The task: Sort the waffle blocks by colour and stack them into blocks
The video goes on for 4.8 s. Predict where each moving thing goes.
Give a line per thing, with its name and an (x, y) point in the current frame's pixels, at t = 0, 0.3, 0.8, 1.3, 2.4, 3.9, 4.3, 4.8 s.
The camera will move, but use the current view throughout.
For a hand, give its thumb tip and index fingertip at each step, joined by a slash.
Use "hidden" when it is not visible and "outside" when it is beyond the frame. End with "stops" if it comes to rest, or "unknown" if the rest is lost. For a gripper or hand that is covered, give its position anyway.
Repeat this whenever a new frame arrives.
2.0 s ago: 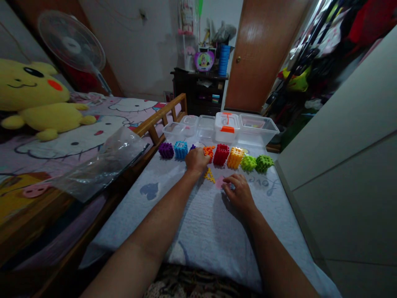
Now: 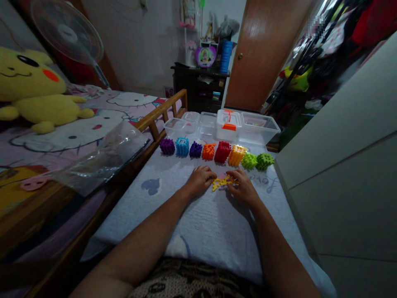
yellow triangular waffle piece: (217, 184) (216, 183) (217, 183) (217, 181) (228, 171) (243, 159) (240, 149) (240, 150)
yellow triangular waffle piece: (229, 180) (219, 179) (219, 181) (219, 181) (230, 170) (245, 159) (242, 149) (241, 151)
left hand: (213, 179)/(217, 179) (209, 179)/(211, 180) (216, 189)/(212, 188) (213, 185)/(210, 185) (218, 176)/(218, 177) (210, 178)/(213, 174) stops
right hand: (229, 184)/(224, 175) (222, 184)/(215, 176) (225, 183)/(221, 178) (224, 183)/(223, 183) (239, 175)/(236, 173) (248, 168)/(249, 167) (244, 152)/(244, 153) (244, 153)/(244, 152)

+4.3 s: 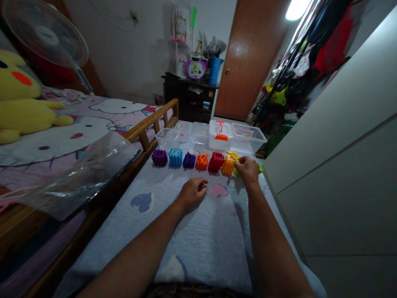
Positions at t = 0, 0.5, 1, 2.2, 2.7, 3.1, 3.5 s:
small clear plastic container: (166, 137) (166, 137) (166, 137) (164, 129) (180, 167) (194, 185) (194, 188)
left hand: (204, 190)/(208, 185) (204, 190)/(208, 186) (192, 174)/(197, 172) (165, 135)/(166, 137) (181, 182)/(181, 186) (193, 196)/(198, 190) (188, 198)/(187, 179)
right hand: (237, 162)/(237, 163) (237, 163)/(237, 162) (203, 185)/(199, 181) (196, 187)/(193, 180) (206, 181)/(202, 180) (214, 175)/(206, 177) (212, 175)/(205, 181)

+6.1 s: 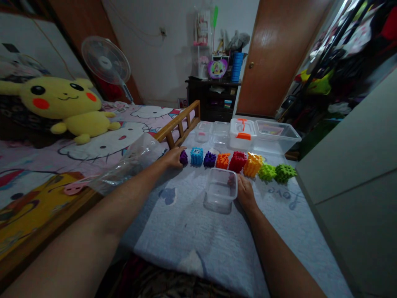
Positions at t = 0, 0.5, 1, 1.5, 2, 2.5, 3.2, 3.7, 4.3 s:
purple waffle block stack: (182, 157) (223, 179) (227, 184) (224, 189) stops
left hand: (182, 165)/(187, 149) (216, 187)/(231, 171) (219, 191)/(230, 181) (222, 195)/(232, 187) (216, 194)/(229, 188) (210, 192)/(230, 190) unknown

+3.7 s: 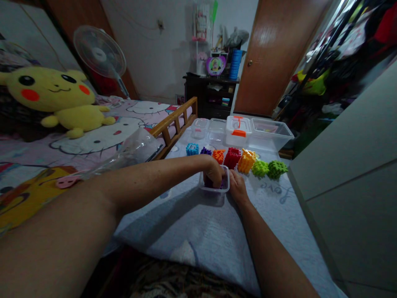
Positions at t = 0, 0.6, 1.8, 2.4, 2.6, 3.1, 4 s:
small clear plastic container: (215, 183) (215, 183) (215, 183) (211, 181) (204, 181) (168, 179) (156, 177)
purple waffle block stack: (216, 183) (216, 184) (219, 183) (214, 182) (206, 182) (168, 178) (158, 175)
left hand: (215, 187)/(222, 186) (219, 188)/(221, 188) (214, 195)/(216, 196) (208, 193)/(211, 191) (196, 191)/(202, 187) (155, 188)/(163, 180) (147, 187)/(156, 175)

